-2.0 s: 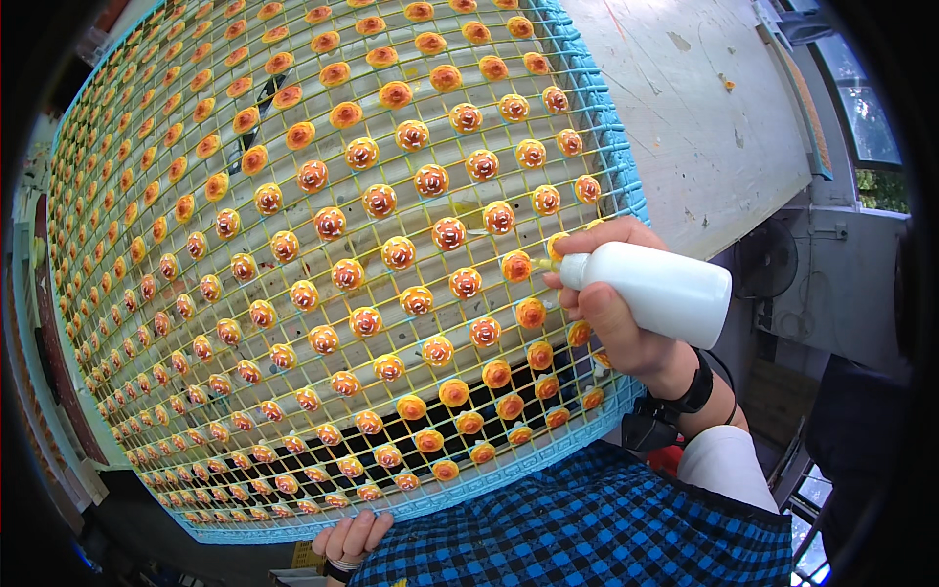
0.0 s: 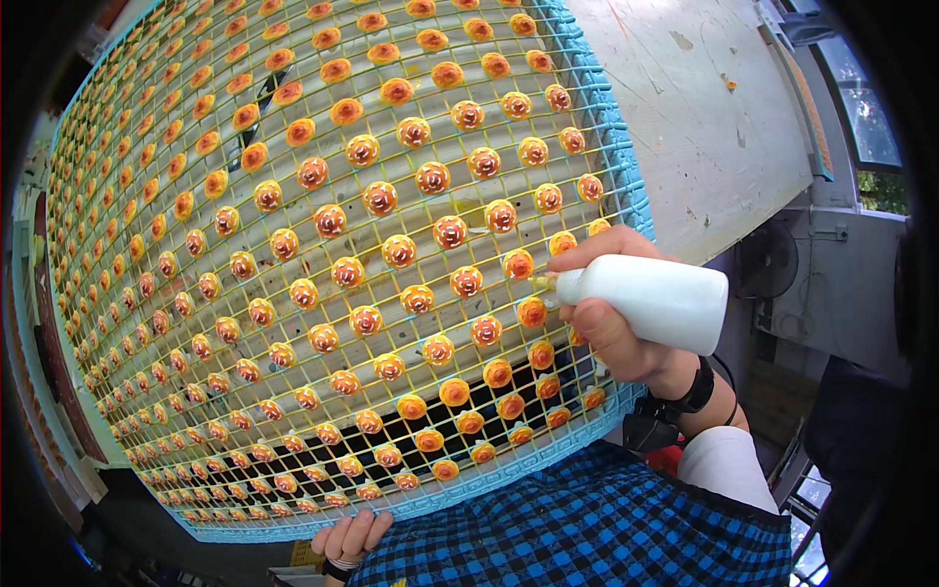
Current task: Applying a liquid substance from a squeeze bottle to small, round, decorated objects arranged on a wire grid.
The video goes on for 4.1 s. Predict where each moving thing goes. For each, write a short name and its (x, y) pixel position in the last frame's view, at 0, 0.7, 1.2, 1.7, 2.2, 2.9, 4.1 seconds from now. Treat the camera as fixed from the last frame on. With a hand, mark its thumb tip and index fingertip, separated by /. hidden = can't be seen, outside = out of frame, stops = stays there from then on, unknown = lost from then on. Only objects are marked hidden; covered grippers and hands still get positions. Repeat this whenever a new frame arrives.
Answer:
white squeeze bottle: (647, 299) (646, 287) (654, 282) (661, 279) (659, 282) (657, 284) (654, 276)
right hand: (572, 306)/(574, 283) (571, 293)/(571, 264) (591, 283)/(581, 242) (600, 279)/(586, 242) (598, 282)/(585, 247) (596, 288)/(584, 247) (587, 271)/(581, 244)

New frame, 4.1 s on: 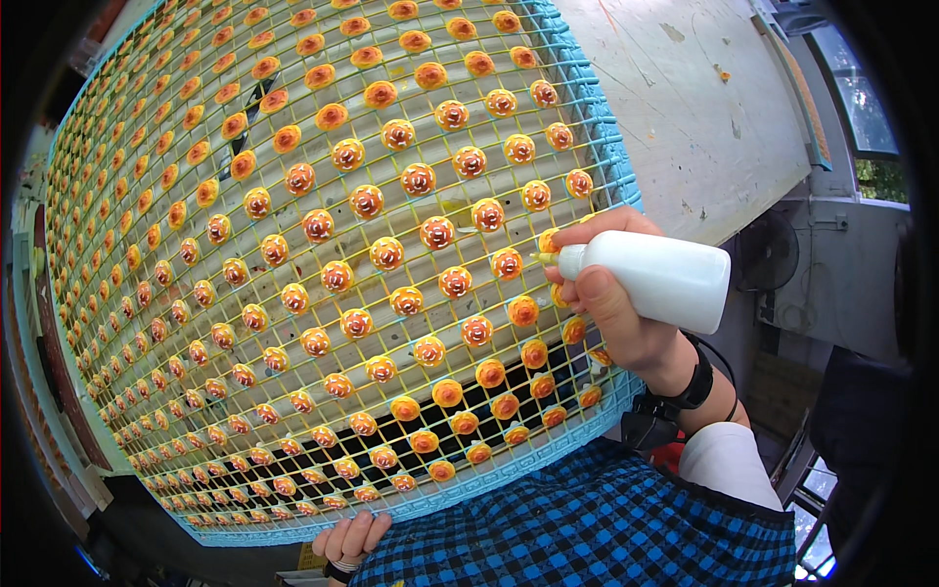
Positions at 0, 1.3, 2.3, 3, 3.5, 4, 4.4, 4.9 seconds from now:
white squeeze bottle: (650, 277) (654, 283) (647, 288) (708, 282) (679, 279) (674, 279) stops
right hand: (580, 275)/(575, 247) (590, 286)/(574, 254) (567, 298)/(570, 285) (663, 277)/(631, 232) (624, 277)/(612, 231) (603, 271)/(604, 242) (620, 278)/(604, 234) (600, 282)/(598, 256)

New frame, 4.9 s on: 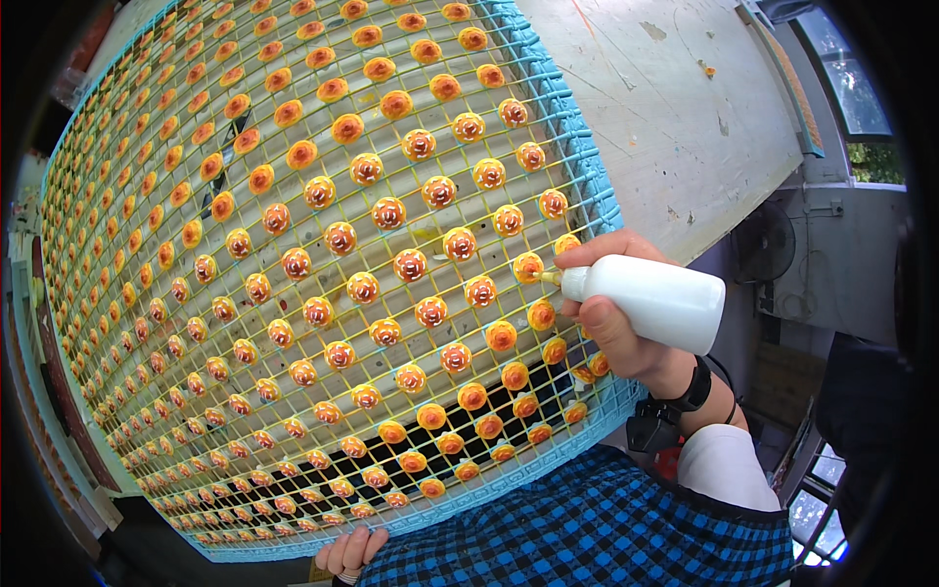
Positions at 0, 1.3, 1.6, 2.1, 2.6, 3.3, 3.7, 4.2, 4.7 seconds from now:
white squeeze bottle: (650, 301) (663, 299) (669, 297) (671, 291) (666, 293) stops
right hand: (577, 304)/(576, 275) (606, 299)/(591, 272) (609, 294)/(600, 276) (625, 285)/(604, 259) (600, 292)/(596, 283) (615, 284)/(596, 252) (614, 279)/(597, 249) (602, 291)/(590, 244) (609, 285)/(591, 246)

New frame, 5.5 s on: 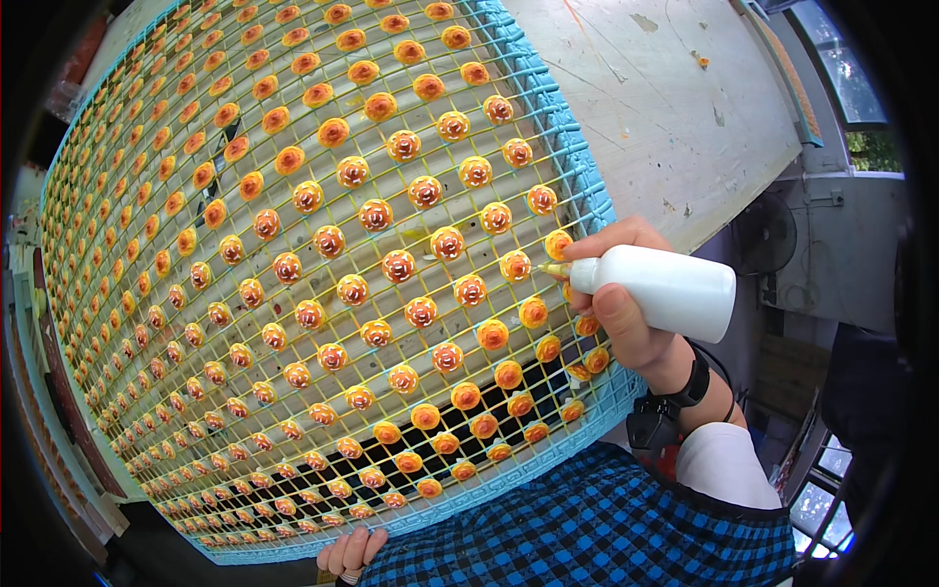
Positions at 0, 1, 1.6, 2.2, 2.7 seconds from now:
left hand: (382, 546)/(377, 536) (382, 519)/(377, 507) (388, 530)/(384, 527) (386, 534)/(376, 519) (390, 530)/(386, 526)
right hand: (596, 290)/(587, 265) (593, 290)/(587, 269) (590, 300)/(582, 274) (588, 299)/(582, 274) (574, 302)/(572, 273)

